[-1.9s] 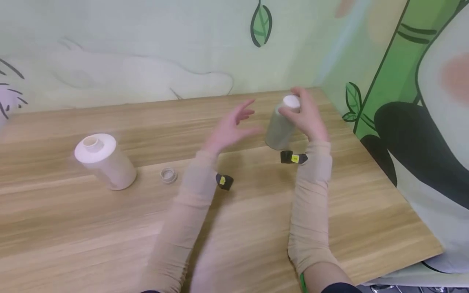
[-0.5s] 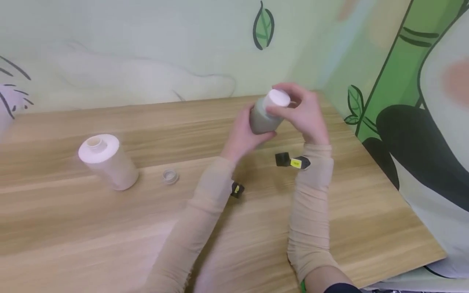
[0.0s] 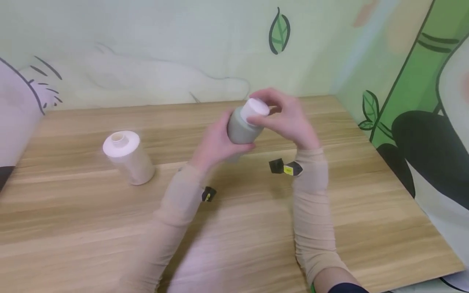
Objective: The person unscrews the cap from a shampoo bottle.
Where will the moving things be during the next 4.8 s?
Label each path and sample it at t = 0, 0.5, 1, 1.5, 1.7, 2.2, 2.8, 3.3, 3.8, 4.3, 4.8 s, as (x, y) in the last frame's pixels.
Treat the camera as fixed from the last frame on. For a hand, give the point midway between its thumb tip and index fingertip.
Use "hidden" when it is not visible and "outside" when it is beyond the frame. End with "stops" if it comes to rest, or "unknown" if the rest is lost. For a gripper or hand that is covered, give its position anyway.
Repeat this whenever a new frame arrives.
gray-green shampoo bottle: (240, 132) (225, 134) (219, 138) (217, 138) (216, 137) (214, 138) stops
white bottle cap: (255, 110) (242, 119) (239, 125) (235, 123) (234, 122) (232, 124) (232, 126) (233, 125) (232, 127) stops
left hand: (246, 131) (229, 134) (226, 139) (224, 138) (222, 137) (220, 139) (220, 140) (221, 140) stops
right hand: (247, 112) (235, 121) (231, 127) (234, 120) (232, 121) (228, 124) (226, 125) (228, 123) (229, 126) (228, 124) (231, 129)

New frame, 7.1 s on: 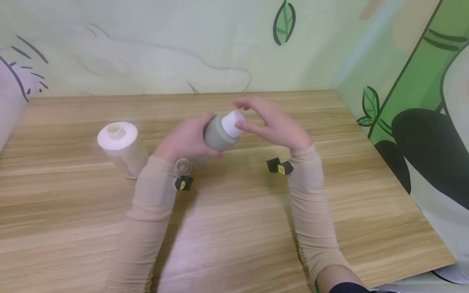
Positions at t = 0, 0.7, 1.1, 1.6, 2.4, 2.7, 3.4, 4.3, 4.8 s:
right hand: (232, 118) (232, 127) (233, 122) (235, 125) (234, 123) (235, 122) (234, 129) stops

